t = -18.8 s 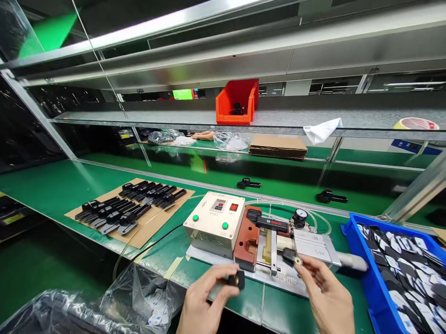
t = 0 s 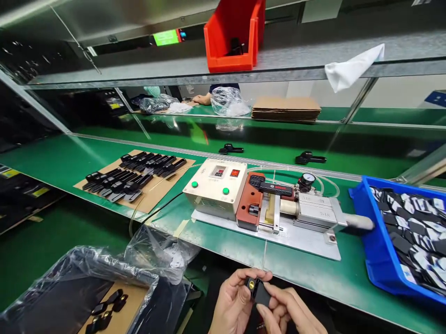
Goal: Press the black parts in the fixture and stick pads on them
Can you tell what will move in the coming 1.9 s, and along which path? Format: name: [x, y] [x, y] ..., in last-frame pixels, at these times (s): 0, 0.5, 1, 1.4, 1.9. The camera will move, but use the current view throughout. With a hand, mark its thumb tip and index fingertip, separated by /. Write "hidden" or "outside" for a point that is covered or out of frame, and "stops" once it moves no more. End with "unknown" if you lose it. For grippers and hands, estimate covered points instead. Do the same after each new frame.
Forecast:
small black block with brass insert: [253, 288] [249, 290] [247, 292] [239, 278] [235, 249]
dark grey pad: hidden hidden [254, 298] [242, 283] [240, 249]
left hand: [248, 286]/[255, 277] [247, 292]/[254, 284] [242, 286]/[250, 284] [233, 272]/[240, 270] [234, 247]/[237, 236]

